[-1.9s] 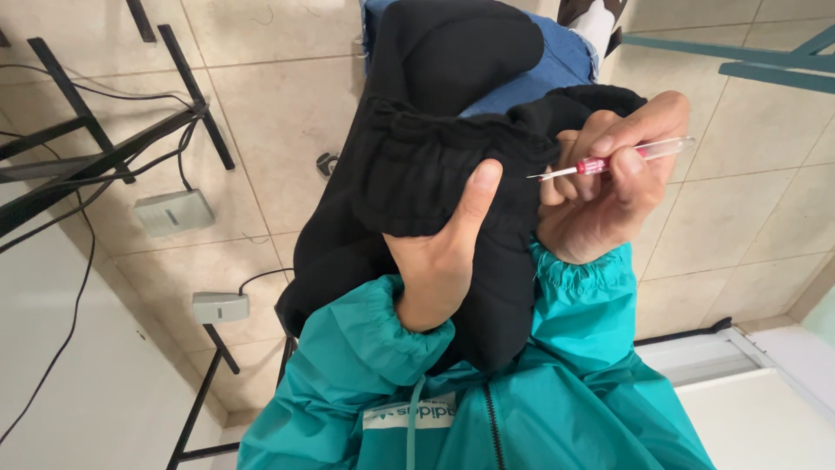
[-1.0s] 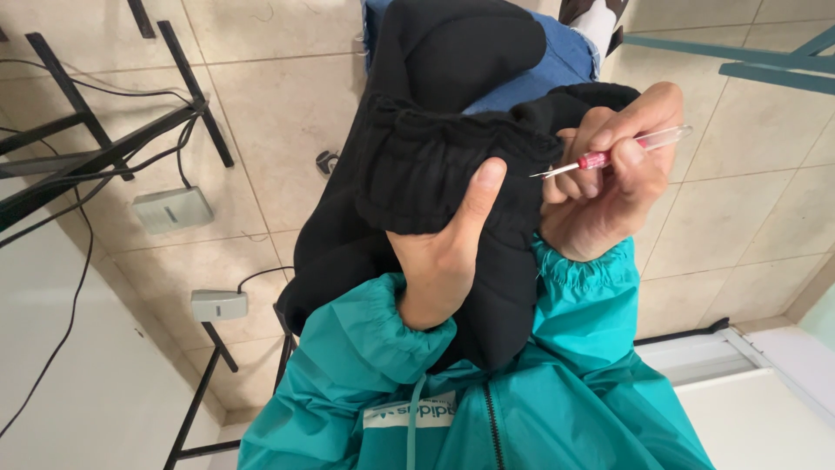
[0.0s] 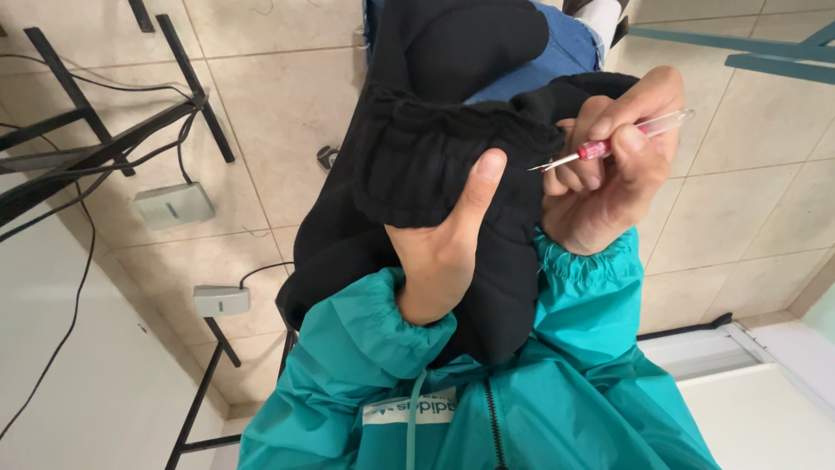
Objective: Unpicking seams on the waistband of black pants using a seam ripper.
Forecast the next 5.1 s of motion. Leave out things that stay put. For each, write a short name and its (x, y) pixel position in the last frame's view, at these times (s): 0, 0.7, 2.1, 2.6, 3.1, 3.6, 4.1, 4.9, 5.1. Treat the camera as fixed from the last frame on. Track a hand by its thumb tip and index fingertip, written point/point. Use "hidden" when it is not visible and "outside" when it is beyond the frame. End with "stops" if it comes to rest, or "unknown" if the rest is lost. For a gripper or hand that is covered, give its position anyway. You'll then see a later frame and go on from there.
seam ripper with clear and red handle: (611, 145) (615, 144) (611, 149) (615, 147) (606, 146) (612, 136) (683, 261) (607, 144) (605, 143)
left hand: (495, 158)/(492, 164) (498, 156)/(495, 165) (500, 159)/(496, 164) (495, 160)/(491, 162) (496, 161)/(491, 164) (478, 151)/(475, 160) (518, 178)/(507, 175) (472, 158)/(465, 162) (471, 156)/(466, 161)
right hand: (637, 117)/(609, 132) (640, 116)/(615, 127) (631, 125)/(606, 142) (641, 122)/(612, 135) (634, 122)/(607, 134) (641, 114)/(614, 129) (738, 262)/(716, 235) (624, 123)/(621, 126) (622, 123)/(620, 128)

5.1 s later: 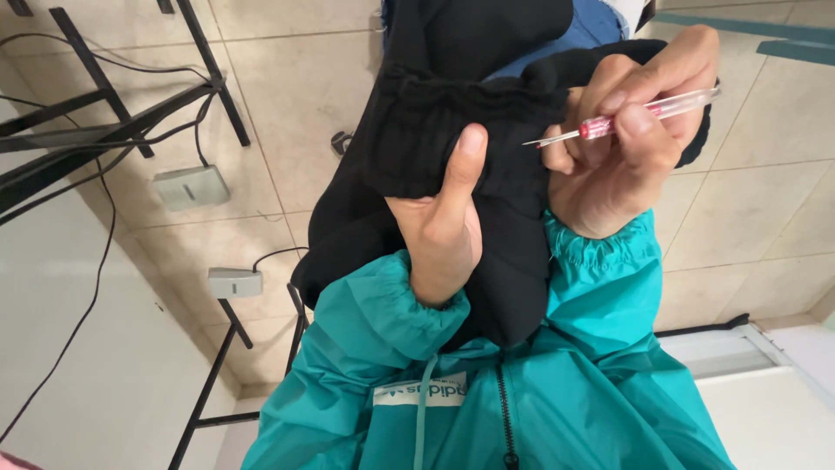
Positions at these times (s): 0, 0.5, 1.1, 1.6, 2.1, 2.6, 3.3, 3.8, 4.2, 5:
left hand: (478, 137)/(473, 142) (476, 139)/(467, 128) (477, 136)/(468, 125) (480, 134)/(474, 122) (479, 136)/(469, 117) (481, 135)/(476, 133) (478, 136)/(469, 118) (480, 137)/(472, 129) (483, 138)/(473, 123) (477, 133)/(467, 117)
right hand: (637, 98)/(637, 105) (633, 98)/(632, 101) (633, 95)/(628, 100) (632, 92)/(627, 97) (633, 88)/(626, 93) (627, 86)/(624, 93) (630, 89)/(630, 95) (629, 90)/(628, 95) (631, 88)/(626, 95) (652, 85)/(645, 98)

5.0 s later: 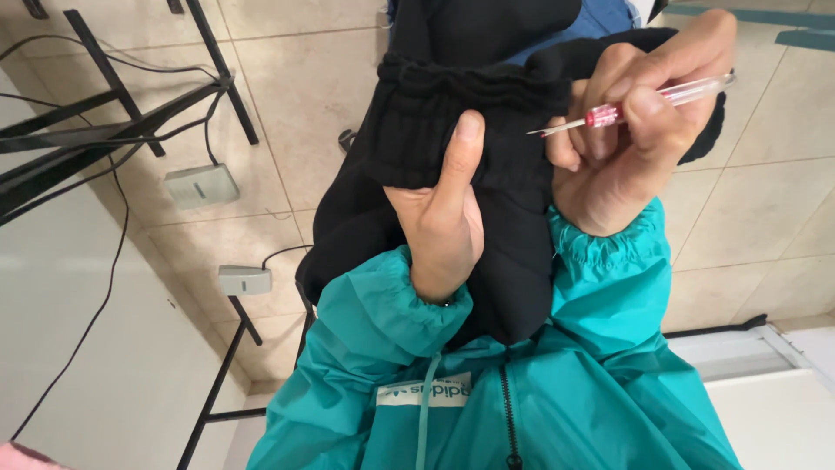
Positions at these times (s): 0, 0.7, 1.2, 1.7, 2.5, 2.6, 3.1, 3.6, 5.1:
black pants: (449, 154) (483, 152) (488, 156) (487, 159) (511, 224) (517, 238) (533, 275) (439, 327) (420, 297)
seam ripper with clear and red handle: (629, 108) (634, 112) (633, 118) (632, 125) (683, 258) (663, 317) (648, 308) hidden (573, 333)
left hand: (475, 126)/(465, 111) (470, 126)/(465, 103) (469, 129)/(461, 100) (470, 137)/(458, 110) (421, 269)/(414, 228) (423, 306)/(402, 292) (502, 360)/(494, 347) (362, 457)/(302, 430) (455, 335)/(441, 346)
right hand: (651, 75)/(647, 91) (655, 86)/(647, 87) (647, 94)/(644, 96) (651, 96)/(642, 101) (622, 242)/(632, 246) (602, 269)/(611, 295) (586, 287)/(599, 308) (564, 373)/(540, 395) (515, 318)/(523, 323)

